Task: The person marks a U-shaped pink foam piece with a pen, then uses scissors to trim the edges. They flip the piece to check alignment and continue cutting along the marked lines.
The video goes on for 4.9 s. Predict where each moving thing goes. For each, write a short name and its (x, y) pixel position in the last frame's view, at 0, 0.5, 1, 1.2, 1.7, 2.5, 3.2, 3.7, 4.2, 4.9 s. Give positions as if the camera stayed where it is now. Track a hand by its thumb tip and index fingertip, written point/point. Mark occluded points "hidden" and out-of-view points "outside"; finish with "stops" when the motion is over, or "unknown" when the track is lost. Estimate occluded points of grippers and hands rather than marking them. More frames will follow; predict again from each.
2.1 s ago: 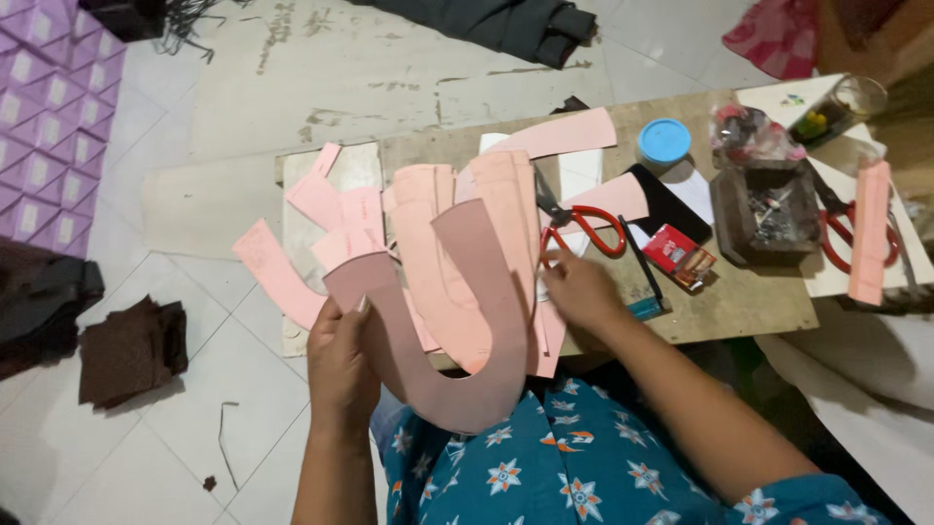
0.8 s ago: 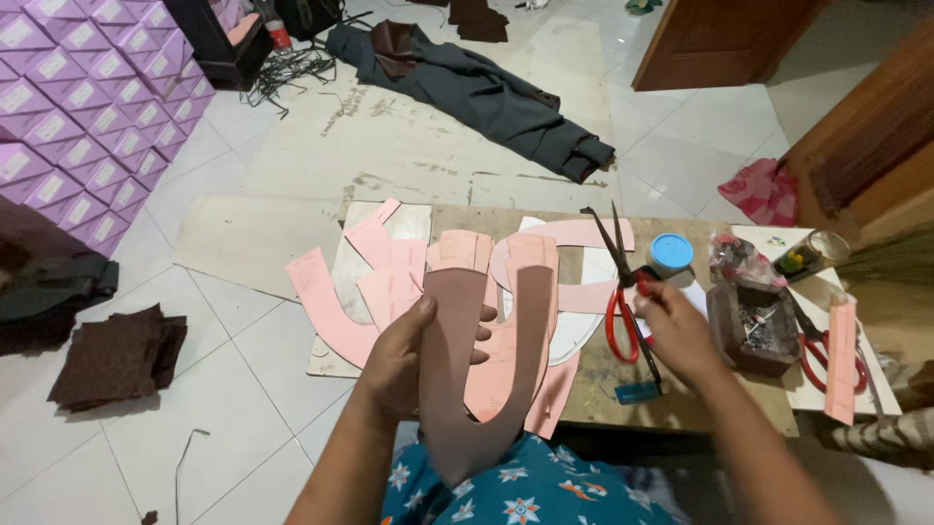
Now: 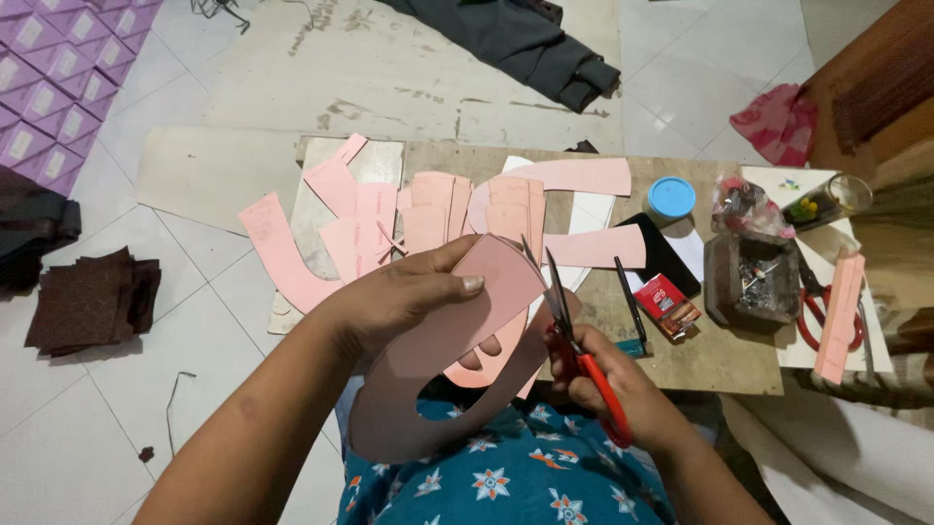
dusty pink U-shaped foam piece: (445, 350) (435, 366) (423, 371) (420, 375) (417, 378) (430, 387) (424, 397) stops
red-handled scissors: (572, 343) (566, 348) (558, 350) (556, 353) (552, 353) (565, 362) stops
left hand: (477, 283)/(507, 251) (468, 297)/(493, 260) (456, 302)/(483, 267) (453, 305)/(482, 273) (448, 309)/(468, 267) (461, 324)/(481, 282) (454, 337)/(481, 295) (468, 343)/(499, 321) (467, 342)/(493, 309) (467, 338)/(493, 314)
right hand: (567, 386)/(551, 339) (563, 388)/(548, 342) (559, 383)/(538, 347) (552, 383)/(535, 350) (550, 385)/(530, 351) (563, 397)/(547, 361) (564, 406)/(548, 373) (560, 403)/(543, 367) (565, 403)/(546, 372) (567, 398)/(549, 371)

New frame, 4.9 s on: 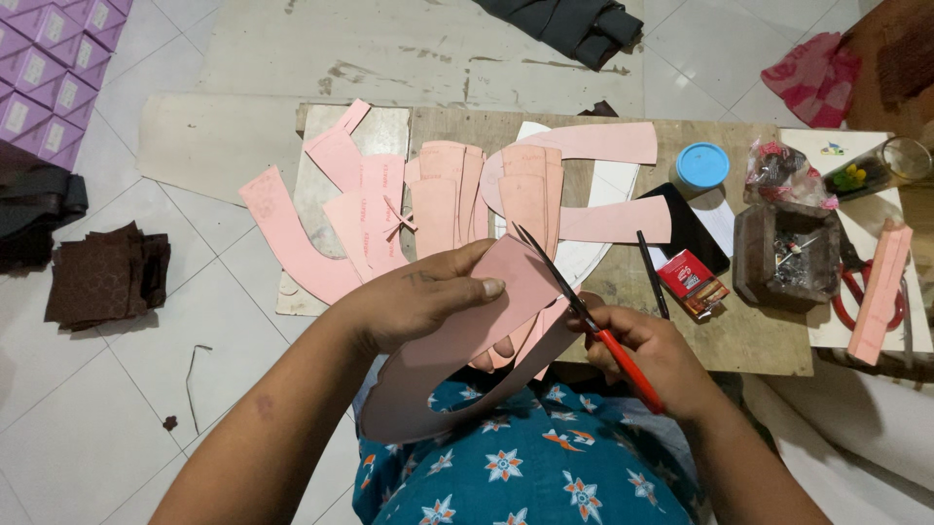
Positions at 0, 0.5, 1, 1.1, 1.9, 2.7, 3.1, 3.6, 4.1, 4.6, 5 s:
dusty pink U-shaped foam piece: (460, 343) (465, 334) (470, 335) (471, 333) (473, 335) (470, 340) (467, 343) (467, 334) (467, 340) (458, 329) (447, 293)
red-handled scissors: (590, 321) (591, 311) (597, 314) (599, 314) (604, 315) (601, 317) (594, 310) (595, 304) (595, 308) (605, 288) (633, 223)
left hand: (502, 283)/(524, 263) (503, 280)/(530, 257) (515, 282)/(534, 261) (511, 282)/(529, 257) (510, 289)/(538, 262) (509, 293)/(536, 270) (508, 297)/(535, 272) (508, 289)/(534, 276) (511, 297)/(536, 281) (490, 283)/(515, 268) (457, 233)/(484, 230)
right hand: (593, 352)/(573, 326) (591, 337)/(568, 314) (599, 344)/(582, 319) (600, 342)/(585, 317) (607, 349)/(593, 318) (607, 351)/(595, 325) (592, 339)/(583, 314) (600, 335)/(585, 309) (600, 340)/(588, 314) (603, 325)/(602, 300) (600, 256)/(607, 243)

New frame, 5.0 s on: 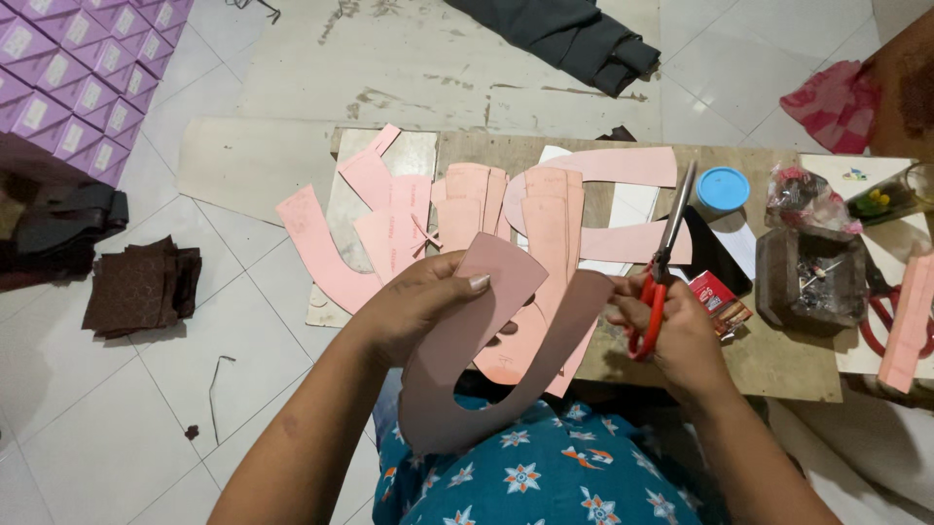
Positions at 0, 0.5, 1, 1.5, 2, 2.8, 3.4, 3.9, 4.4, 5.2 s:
dusty pink U-shaped foam piece: (470, 343) (472, 260) (421, 257) (427, 248) (428, 252) (431, 256) (431, 257) (430, 257) (434, 249) (435, 239)
red-handled scissors: (660, 267) (677, 256) (592, 303) (584, 310) (582, 312) (586, 312) (587, 315) (587, 315) (579, 301) (581, 302)
left hand: (483, 281)/(508, 275) (540, 287)/(525, 256) (516, 259)/(517, 238) (515, 260)/(516, 239) (518, 261)/(519, 239) (518, 264)/(519, 245) (516, 265)/(519, 246) (512, 265)/(517, 244) (521, 254)/(522, 248) (515, 253)/(523, 247)
right hand: (625, 299)/(632, 285) (612, 286)/(622, 261) (585, 339)/(572, 306) (573, 344)/(566, 312) (581, 344)/(558, 312) (585, 343)/(568, 320) (588, 345)/(573, 323) (589, 345)/(576, 325) (577, 331)/(562, 307) (584, 329)/(568, 312)

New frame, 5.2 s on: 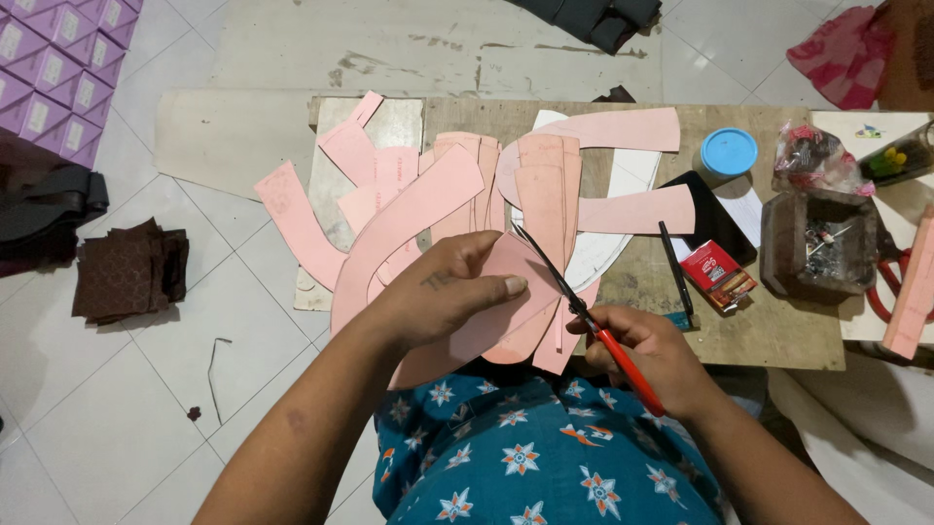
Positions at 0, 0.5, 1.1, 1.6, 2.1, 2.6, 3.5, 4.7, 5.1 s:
dusty pink U-shaped foam piece: (432, 271) (435, 270) (435, 270) (435, 272) (438, 264) (442, 262) (442, 264) (519, 210) (518, 208)
red-handled scissors: (588, 319) (592, 319) (592, 321) (594, 324) (582, 310) (589, 308) (589, 309) (660, 165) (657, 164)
left hand: (520, 286)/(528, 274) (521, 286)/(531, 274) (518, 290)/(531, 277) (516, 294)/(531, 280) (523, 293)/(534, 276) (525, 293)/(540, 269) (531, 295)/(543, 269) (465, 225)/(472, 208) (465, 221)/(470, 204)
right hand: (592, 350)/(575, 329) (595, 351)/(579, 330) (593, 350)/(583, 334) (595, 359)/(588, 344) (588, 338)/(566, 318) (589, 336)/(577, 323) (589, 346)/(584, 332) (607, 197)/(625, 183) (604, 193)/(623, 179)

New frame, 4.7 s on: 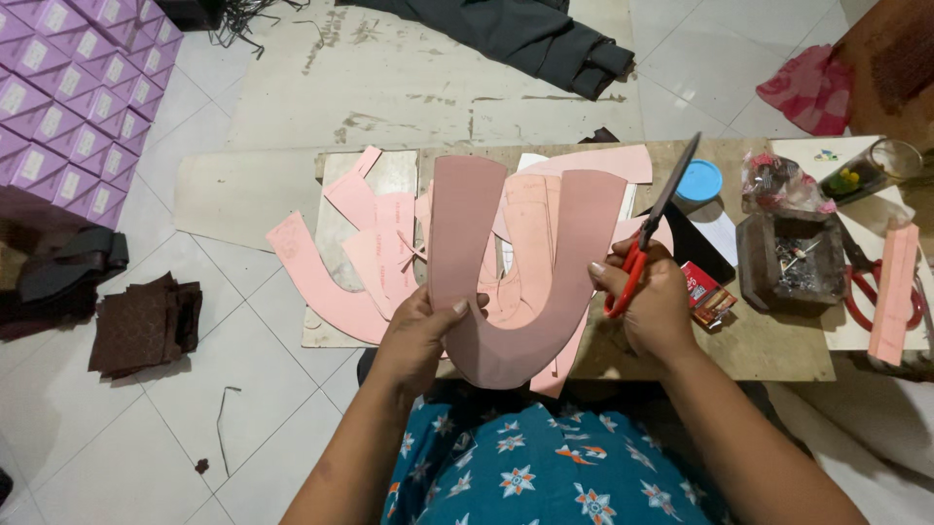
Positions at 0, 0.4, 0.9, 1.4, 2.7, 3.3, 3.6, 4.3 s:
dusty pink U-shaped foam piece: (514, 284) (513, 283) (498, 264) (520, 245) (274, 318) (300, 325) (323, 310) (316, 328)
red-handled scissors: (645, 238) (642, 237) (604, 263) (611, 261) (591, 274) (580, 281) stops
left hand: (462, 303)/(469, 284) (462, 299)/(467, 280) (452, 276)/(460, 255) (472, 292)/(477, 278) (260, 359)/(260, 346) (267, 361)/(281, 348) (287, 349)/(301, 333) (264, 369)/(288, 342)
right hand: (598, 268)/(615, 253) (595, 265)/(612, 250) (569, 295)/(582, 277) (568, 289)/(577, 279) (611, 297)/(628, 283) (521, 325)/(523, 305) (502, 365)/(478, 317) (459, 350)/(452, 281)

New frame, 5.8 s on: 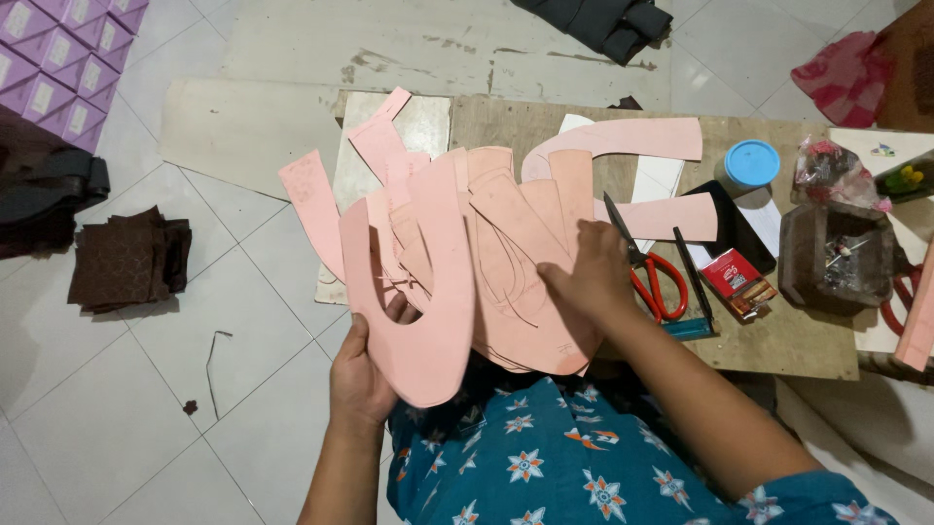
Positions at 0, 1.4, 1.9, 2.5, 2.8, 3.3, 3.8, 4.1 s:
dusty pink U-shaped foam piece: (416, 299) (415, 300) (419, 294) (411, 285) (413, 281) (414, 208) (424, 212) (424, 215)
red-handled scissors: (644, 264) (644, 264) (644, 264) (644, 264) (644, 264) (621, 279) (602, 314) (602, 314)
stack of peach U-shaped patterns: (528, 265) (780, 219) (724, 250) (792, 247) (789, 251) (802, 255) stops
pale pink U-shaped piece: (609, 179) (609, 179) (609, 179) (609, 179) (609, 179) (609, 179) (603, 192) (602, 197)
left hand: (355, 316)/(388, 295) (352, 318)/(386, 303) (360, 314)/(387, 298) (354, 310)/(381, 293) (360, 309)/(378, 286) (388, 233)/(392, 215) (396, 230)/(402, 210) (393, 231)/(401, 214)
right hand: (543, 269)/(583, 222) (823, 226)/(861, 197) (772, 263)/(816, 223) (859, 229)/(870, 219) (852, 229)/(909, 220) (594, 276)/(610, 253) (582, 257)/(598, 206) (576, 248)/(595, 208)

